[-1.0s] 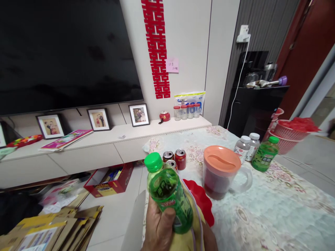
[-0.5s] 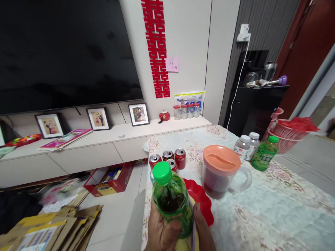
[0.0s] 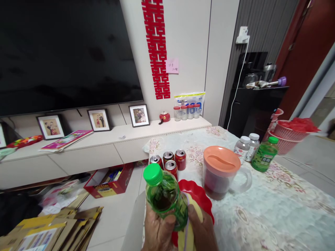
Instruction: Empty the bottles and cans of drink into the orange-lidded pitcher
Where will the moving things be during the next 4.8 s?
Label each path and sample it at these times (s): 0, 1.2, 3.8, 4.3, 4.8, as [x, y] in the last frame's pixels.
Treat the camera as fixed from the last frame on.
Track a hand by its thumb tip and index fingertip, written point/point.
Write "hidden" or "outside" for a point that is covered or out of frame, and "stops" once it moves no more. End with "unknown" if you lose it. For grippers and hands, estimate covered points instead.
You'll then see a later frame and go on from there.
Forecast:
green tea bottle with green cap: [165, 197] [182, 208] [187, 212] [205, 201] [254, 204]
yellow cloth: [188, 227] [194, 238] [191, 244] [214, 241] hidden
left hand: [170, 216]/[163, 183] [189, 220]/[176, 188] [176, 228]/[181, 190] [201, 208]/[192, 183] [266, 222]/[254, 197]
right hand: [190, 202]/[180, 200] [192, 218]/[190, 202] [190, 214]/[184, 204] [214, 206]/[208, 195] unknown

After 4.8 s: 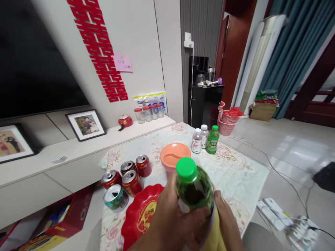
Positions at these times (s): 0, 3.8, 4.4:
green tea bottle with green cap: [194, 192] [226, 166] [219, 174]
yellow cloth: hidden [221, 216] [230, 207]
left hand: [202, 204]/[195, 185] [245, 174]/[220, 155] [235, 179]/[215, 164]

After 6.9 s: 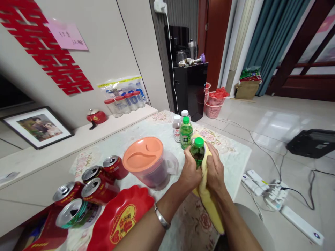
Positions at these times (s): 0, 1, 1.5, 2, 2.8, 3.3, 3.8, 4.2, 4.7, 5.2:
yellow cloth: [208, 194] [208, 197] [209, 174] [205, 177] [207, 196] [205, 199] [202, 194] [203, 198] [201, 196] [200, 199]
left hand: [207, 167]/[194, 147] [200, 171]/[192, 147] unknown
right hand: [210, 155]/[204, 145] [203, 152]/[202, 156] [198, 147]/[192, 143] [201, 137]/[196, 135] [204, 148]/[203, 149] [203, 149]/[200, 150] [213, 151]/[208, 145] [206, 151]/[202, 150] [209, 153]/[207, 148] [197, 156]/[200, 153]

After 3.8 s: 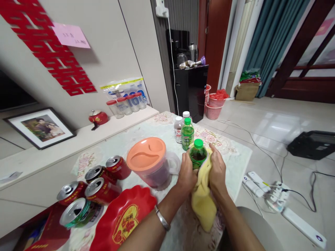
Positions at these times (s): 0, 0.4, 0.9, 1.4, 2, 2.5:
yellow cloth: [204, 194] [204, 198] [202, 195] [201, 199] [202, 192] [201, 200]
left hand: [197, 171]/[195, 150] [200, 170]/[195, 153] [196, 169]/[193, 158] [194, 170]/[192, 160] [196, 168]/[193, 160] [194, 172]/[190, 154]
right hand: [214, 151]/[209, 145] [207, 152]/[203, 150] [210, 153]/[207, 148] [198, 156]/[201, 153] [208, 155]/[207, 145] [199, 156]/[202, 154]

